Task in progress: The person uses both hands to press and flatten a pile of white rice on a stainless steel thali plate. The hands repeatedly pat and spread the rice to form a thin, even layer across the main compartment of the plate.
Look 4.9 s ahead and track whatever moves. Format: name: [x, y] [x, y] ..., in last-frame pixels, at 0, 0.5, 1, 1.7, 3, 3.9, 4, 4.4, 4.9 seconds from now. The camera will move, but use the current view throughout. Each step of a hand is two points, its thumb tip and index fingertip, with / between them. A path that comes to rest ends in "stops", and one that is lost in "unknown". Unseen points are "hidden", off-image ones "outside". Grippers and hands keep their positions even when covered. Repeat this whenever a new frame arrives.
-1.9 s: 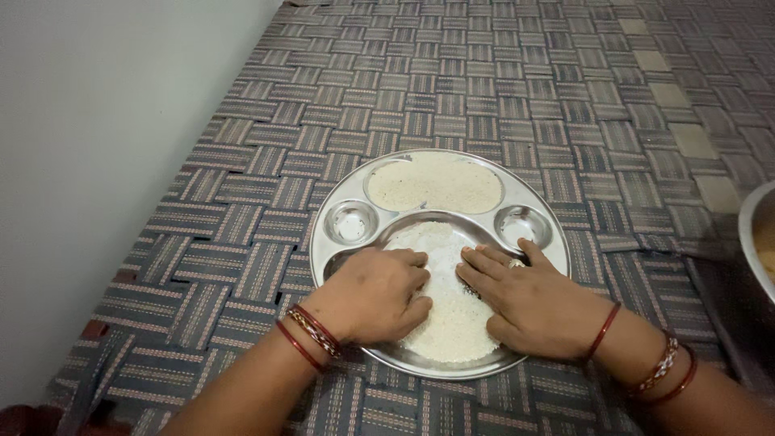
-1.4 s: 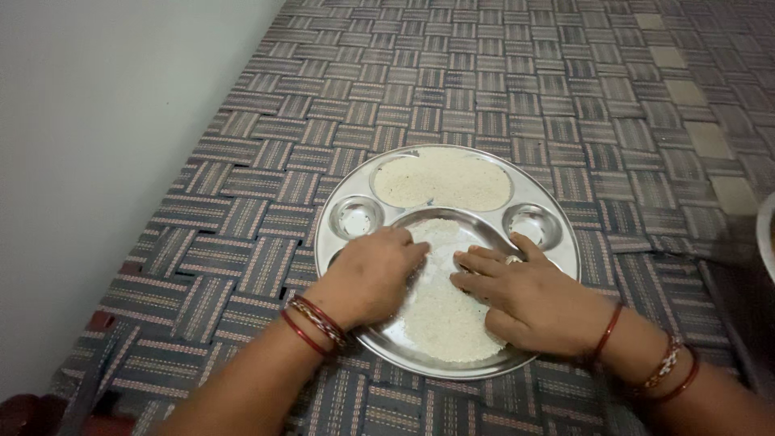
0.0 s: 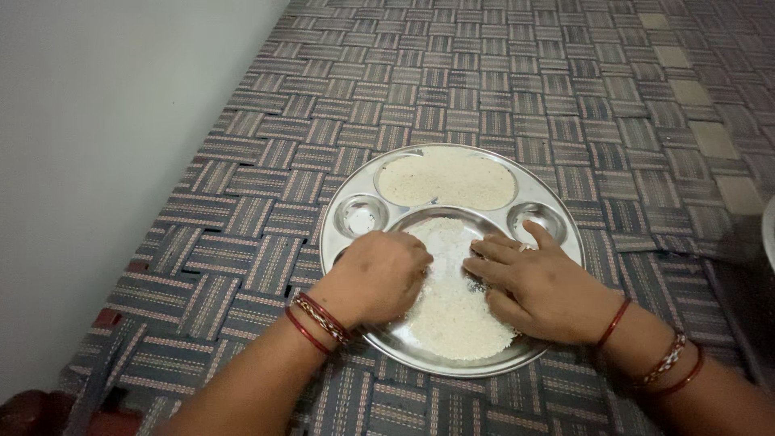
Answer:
pile of white rice: [455, 312] [453, 313] [456, 315] [465, 315] [477, 329] [462, 320] [463, 320] [453, 300] [455, 310]
left hand: [415, 277]/[419, 270] [414, 275]/[426, 266] [415, 269]/[424, 262] [422, 292]/[431, 292] [466, 333]/[471, 302] [472, 285]/[457, 233] [472, 293]/[462, 241] [462, 333]/[430, 238] [449, 358]/[425, 246]
right hand: [493, 294]/[464, 261] [501, 306]/[460, 282] [506, 289]/[472, 267] [505, 286]/[472, 257] [498, 297]/[473, 249] [501, 280]/[479, 224] [497, 282]/[475, 230] [476, 316]/[468, 264] [463, 358]/[461, 261]

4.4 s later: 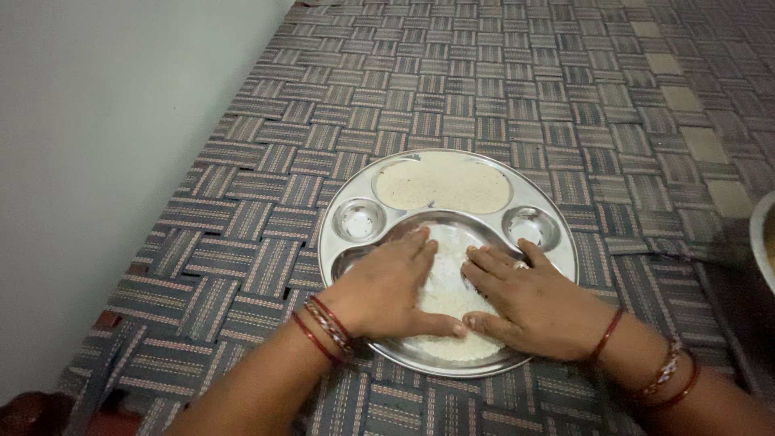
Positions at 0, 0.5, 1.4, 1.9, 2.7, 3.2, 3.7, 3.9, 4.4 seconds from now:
pile of white rice: [451, 303] [453, 312] [451, 317] [446, 317] [453, 317] [440, 316] [457, 318] [454, 317] [451, 317]
left hand: [459, 335]/[427, 241] [447, 360]/[422, 250] [399, 289]/[415, 287] [396, 281]/[421, 274] [433, 287]/[406, 276] [399, 253]/[392, 254] [427, 299]/[418, 295] [438, 277]/[434, 235] [404, 260]/[416, 243]
right hand: [473, 318]/[466, 266] [461, 360]/[458, 264] [484, 307]/[464, 268] [490, 314]/[454, 281] [494, 300]/[464, 259] [483, 324]/[444, 296] [495, 298]/[467, 261] [496, 299]/[469, 254] [487, 301]/[454, 263]

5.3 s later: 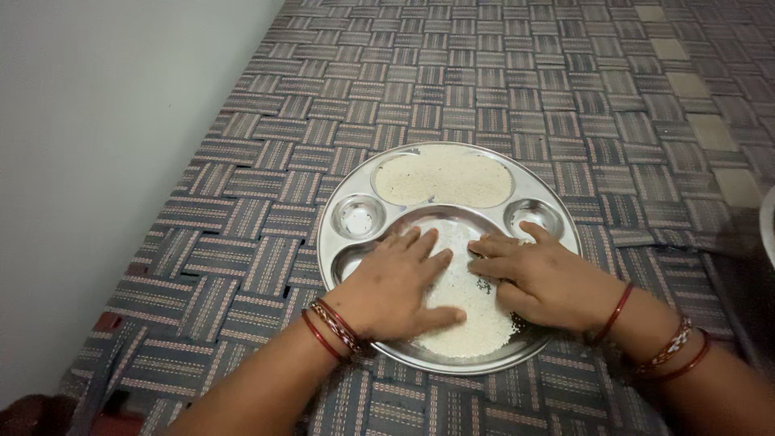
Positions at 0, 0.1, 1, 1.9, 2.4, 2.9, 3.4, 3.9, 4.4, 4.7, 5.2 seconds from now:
pile of white rice: [467, 309] [469, 310] [461, 319] [451, 320] [447, 320] [444, 318] [448, 318] [442, 318] [446, 318] stops
left hand: [463, 318]/[448, 251] [460, 327]/[447, 272] [442, 374]/[428, 289] [392, 282]/[413, 271] [398, 281]/[410, 269] [394, 279]/[401, 276] [399, 279]/[412, 268] [396, 280]/[413, 269] [412, 267]/[415, 264] [420, 262]/[416, 262] [425, 268]/[428, 266]
right hand: [506, 290]/[468, 265] [510, 287]/[479, 271] [507, 292]/[482, 280] [482, 295]/[446, 255] [474, 300]/[436, 252] [477, 301]/[439, 259] [479, 296]/[447, 258] [470, 301]/[433, 258] [483, 297]/[448, 263] [483, 299]/[447, 269] [476, 296]/[451, 246]

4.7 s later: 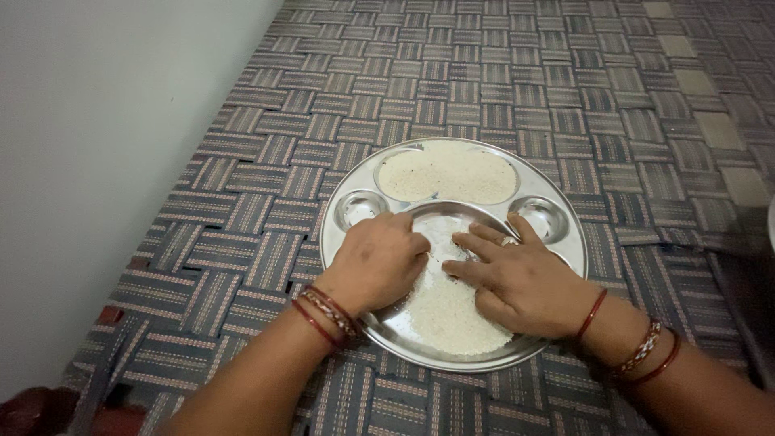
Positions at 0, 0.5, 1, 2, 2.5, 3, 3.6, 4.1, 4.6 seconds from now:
left hand: [423, 257]/[419, 257] [428, 263]/[431, 261] [361, 193]/[353, 197] [400, 257]/[410, 252] [402, 254]/[416, 251] [395, 252]/[406, 242] [391, 247]/[397, 235] [407, 263]/[422, 251] [407, 245]/[405, 247]
right hand: [486, 295]/[451, 264] [479, 292]/[455, 242] [491, 289]/[467, 246] [470, 295]/[442, 253] [467, 290]/[445, 246] [477, 285]/[451, 247] [473, 286]/[448, 244] [467, 290]/[446, 243] [474, 285]/[450, 253]

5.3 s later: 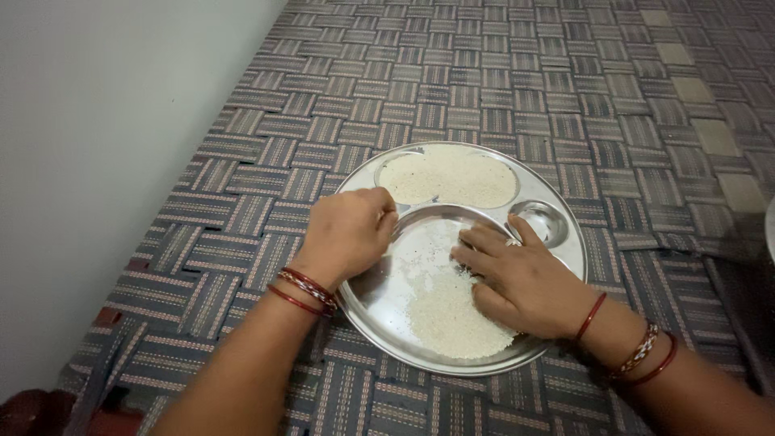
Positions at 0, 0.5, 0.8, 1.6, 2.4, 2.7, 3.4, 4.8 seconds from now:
left hand: [397, 214]/[389, 211] [411, 250]/[385, 175] [389, 214]/[398, 184] [408, 258]/[415, 251] [415, 266]/[423, 258] [410, 265]/[414, 262] [410, 261]/[411, 256] [402, 234]/[394, 234]
right hand: [481, 289]/[458, 250] [481, 292]/[454, 259] [479, 290]/[459, 250] [485, 293]/[456, 256] [484, 308]/[462, 251] [485, 316]/[457, 260] [482, 313]/[456, 260] [484, 296]/[456, 256]

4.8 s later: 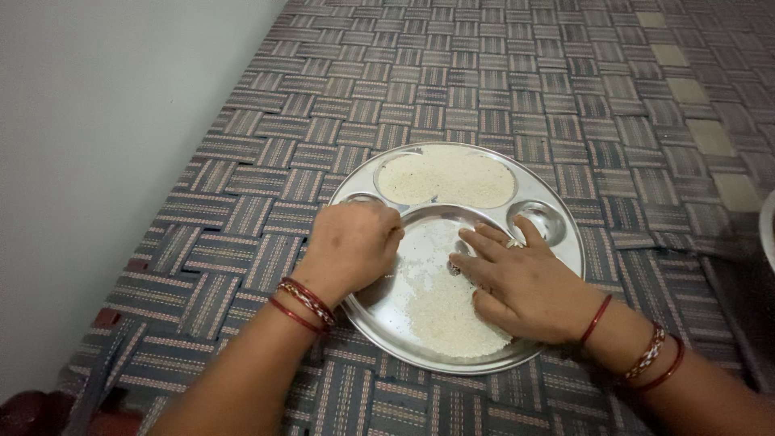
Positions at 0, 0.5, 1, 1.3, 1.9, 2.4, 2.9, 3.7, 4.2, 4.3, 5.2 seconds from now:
pile of white rice: [451, 316] [451, 316] [452, 314] [460, 314] [459, 314] [469, 316] [470, 323] [459, 316] [459, 318] [460, 319] [465, 318]
left hand: [400, 233]/[392, 233] [408, 243]/[387, 176] [384, 232]/[383, 229] [426, 274]/[445, 245] [396, 268]/[402, 265] [456, 291]/[450, 243] [482, 296]/[466, 238] [410, 255]/[417, 239] [397, 259]/[411, 244] [391, 261]/[407, 248] [436, 300]/[435, 289]
right hand: [482, 295]/[455, 255] [482, 295]/[458, 257] [492, 298]/[461, 268] [503, 281]/[475, 241] [511, 276]/[474, 248] [511, 295]/[472, 274] [510, 281]/[468, 219] [504, 279]/[469, 251] [511, 277]/[474, 247] [508, 285]/[473, 255] [505, 276]/[471, 255]

